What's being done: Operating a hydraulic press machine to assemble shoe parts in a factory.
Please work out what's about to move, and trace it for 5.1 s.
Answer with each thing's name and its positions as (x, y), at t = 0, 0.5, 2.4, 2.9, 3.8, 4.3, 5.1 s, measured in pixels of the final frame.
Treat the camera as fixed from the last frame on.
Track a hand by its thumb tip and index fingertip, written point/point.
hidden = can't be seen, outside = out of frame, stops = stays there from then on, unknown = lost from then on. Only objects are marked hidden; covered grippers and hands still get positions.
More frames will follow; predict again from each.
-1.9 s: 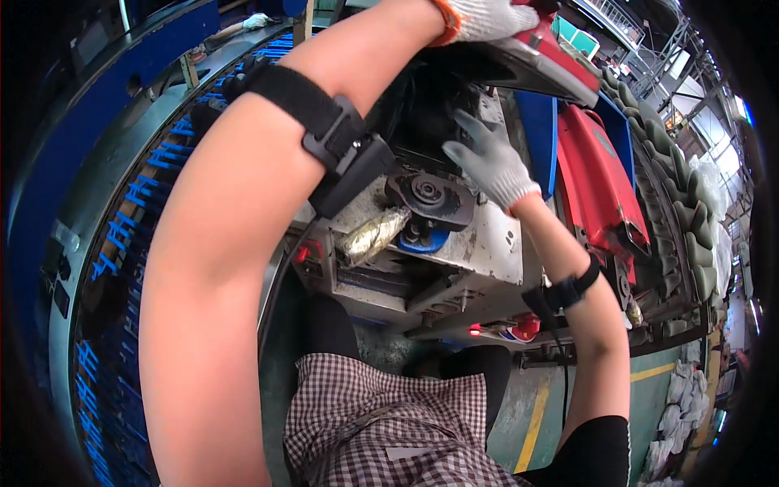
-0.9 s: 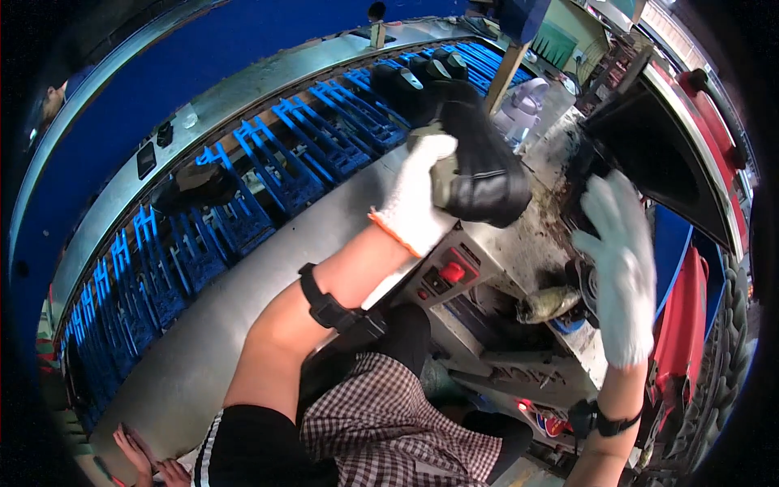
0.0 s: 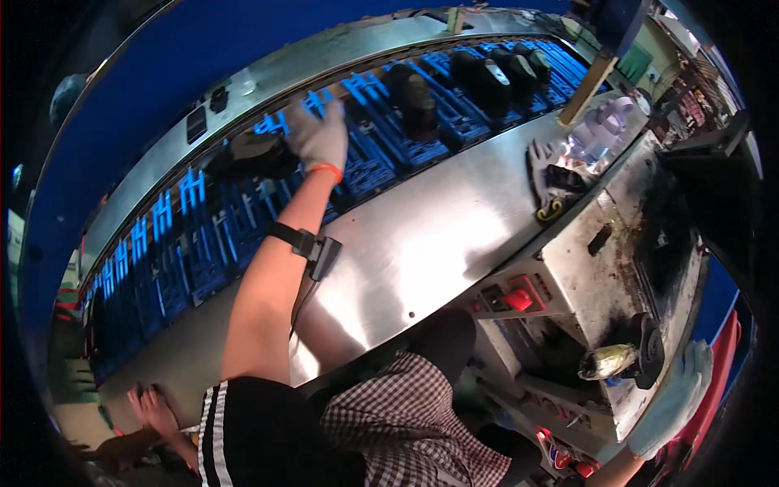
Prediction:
red press lid with black handle: (730, 183) (730, 183) hidden (684, 268) (686, 258) stops
latch lever with gold-taped handle: (607, 362) (607, 362) (607, 362) (607, 362) (641, 406) (637, 374) (638, 373)
left hand: (333, 103)/(292, 99) (214, 124)/(213, 136) unknown
right hand: (685, 372)/(693, 349) (675, 364)/(680, 342) (674, 363)/(673, 342) (580, 368)/(554, 326) (644, 401)/(660, 393) (631, 360)/(652, 339) (629, 361)/(651, 341)

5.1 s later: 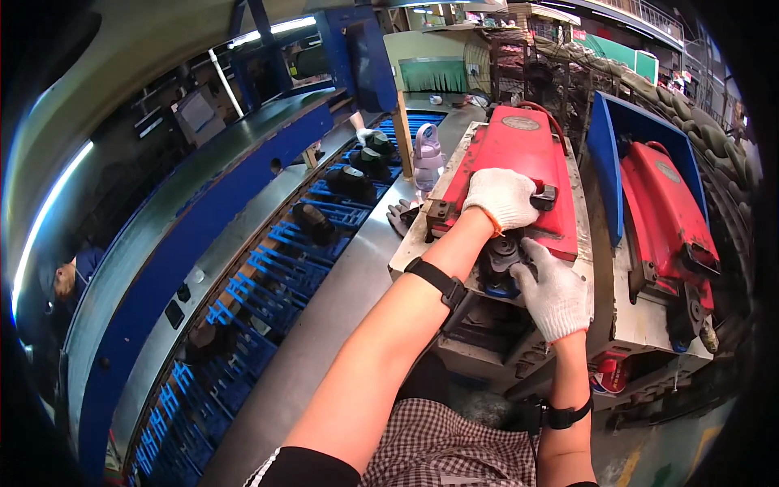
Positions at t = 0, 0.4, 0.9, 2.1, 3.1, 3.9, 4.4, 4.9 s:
red press lid with black handle: (515, 170) (515, 169) (515, 171) (517, 169) (497, 170) stops
red press lid with black handle: (667, 217) (667, 217) (667, 217) (667, 217) (667, 217) (731, 181) (700, 150) (700, 150)
latch lever with gold-taped handle: (710, 335) (710, 335) (710, 335) (710, 335) (707, 353) (683, 348) stops
black leather shoe on last: hidden hidden hidden hidden hidden (665, 247) (685, 239) (541, 226)
left hand: (531, 208)/(525, 201) (529, 209)/(525, 198) (530, 208)/(523, 198) (533, 202)/(531, 195) (626, 252)/(627, 214) (717, 190)/(727, 159) (711, 191)/(708, 136) (517, 284)/(537, 263)
right hand: (517, 270)/(529, 243) (516, 269)/(529, 243) (515, 270)/(528, 243) (523, 265)/(532, 238) (710, 318)/(712, 312) (679, 261)/(691, 232) (701, 211)/(687, 225) (631, 283)/(607, 254)

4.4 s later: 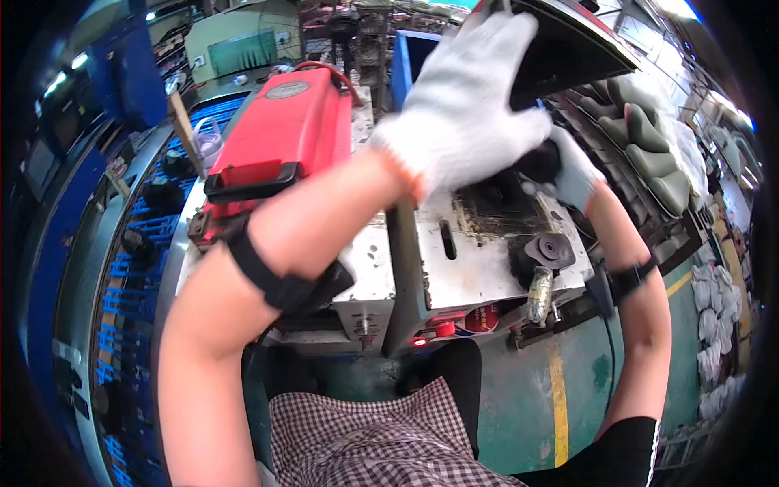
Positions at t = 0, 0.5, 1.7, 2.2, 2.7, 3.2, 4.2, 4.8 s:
red press lid with black handle: (566, 43) (566, 43) (566, 43) (566, 43) (566, 43) (566, 43) (538, 49) (551, 156)
black leather shoe on last: (526, 164) (298, 215) (130, 276) stops
black leather shoe on last: (92, 429) (92, 429) (113, 393) (125, 399) (192, 310) (527, 178) (541, 160) (542, 204)
left hand: (542, 112)/(533, 42) (227, 322)/(254, 282) (93, 374)/(105, 408) (109, 401)/(116, 398) (167, 392)/(196, 319) (428, 115)/(389, 39) (589, 3)/outside (596, 132)/(570, 135)
right hand: (541, 133)/(524, 150) (401, 270)/(377, 226) (445, 209)/(415, 193) (414, 254)/(416, 213) (273, 374)/(257, 290) (539, 174)/(525, 147) (536, 211)/(537, 175) (496, 324)/(501, 302)

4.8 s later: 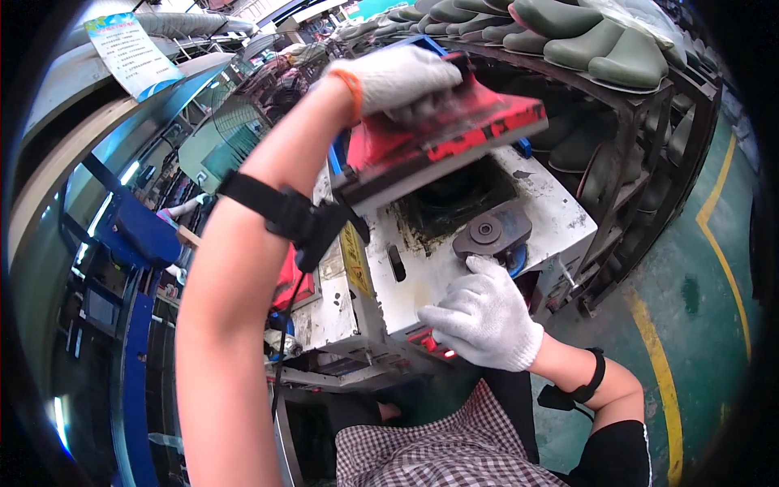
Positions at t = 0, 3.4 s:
red press lid with black handle: (438, 134) (391, 158)
left hand: (461, 75)/(444, 98) outside
right hand: (445, 335)/(430, 315) (436, 169)/(436, 155)

